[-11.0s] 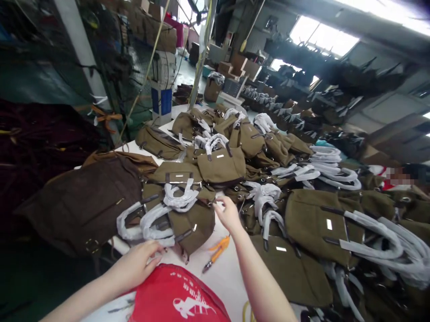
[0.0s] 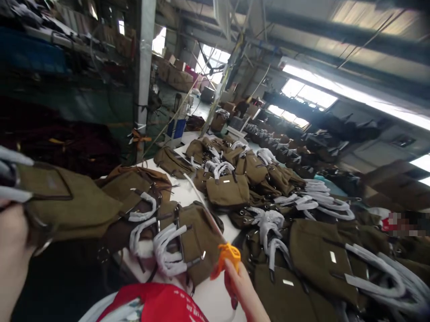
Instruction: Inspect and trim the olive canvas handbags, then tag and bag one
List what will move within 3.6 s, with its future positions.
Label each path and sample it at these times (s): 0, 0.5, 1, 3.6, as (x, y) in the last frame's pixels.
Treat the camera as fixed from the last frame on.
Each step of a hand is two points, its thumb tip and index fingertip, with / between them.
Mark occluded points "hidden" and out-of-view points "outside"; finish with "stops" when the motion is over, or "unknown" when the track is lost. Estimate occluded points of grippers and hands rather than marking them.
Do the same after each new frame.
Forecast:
orange air blow gun: (228, 259) (242, 258) (239, 262) (239, 262)
small olive canvas handbag: (196, 237) (196, 237) (198, 230) (190, 279)
right hand: (224, 256)/(216, 272) (241, 260)/(247, 261) (159, 274)/(163, 270) (197, 277)/(192, 281)

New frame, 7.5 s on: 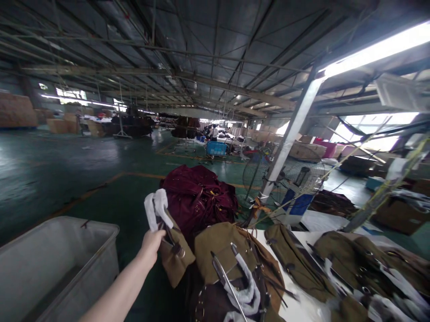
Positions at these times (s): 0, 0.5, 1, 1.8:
small olive canvas handbag: (176, 253) (222, 223) (241, 270) (245, 277)
left hand: (165, 232)/(166, 229) (218, 239)/(218, 227) (236, 318)/(243, 306) outside

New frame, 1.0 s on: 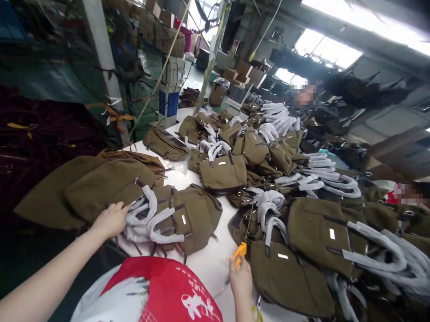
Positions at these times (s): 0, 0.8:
small olive canvas handbag: (111, 190) (102, 197)
small olive canvas handbag: (195, 219) (181, 226)
left hand: (123, 219)/(130, 206) (144, 233)/(146, 221)

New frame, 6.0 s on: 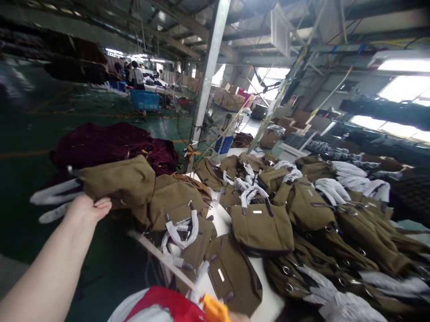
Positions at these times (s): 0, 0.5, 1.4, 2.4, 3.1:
small olive canvas handbag: (149, 186) (171, 188) (184, 206) stops
small olive canvas handbag: (232, 273) (232, 273) (232, 273) (236, 280) (227, 298)

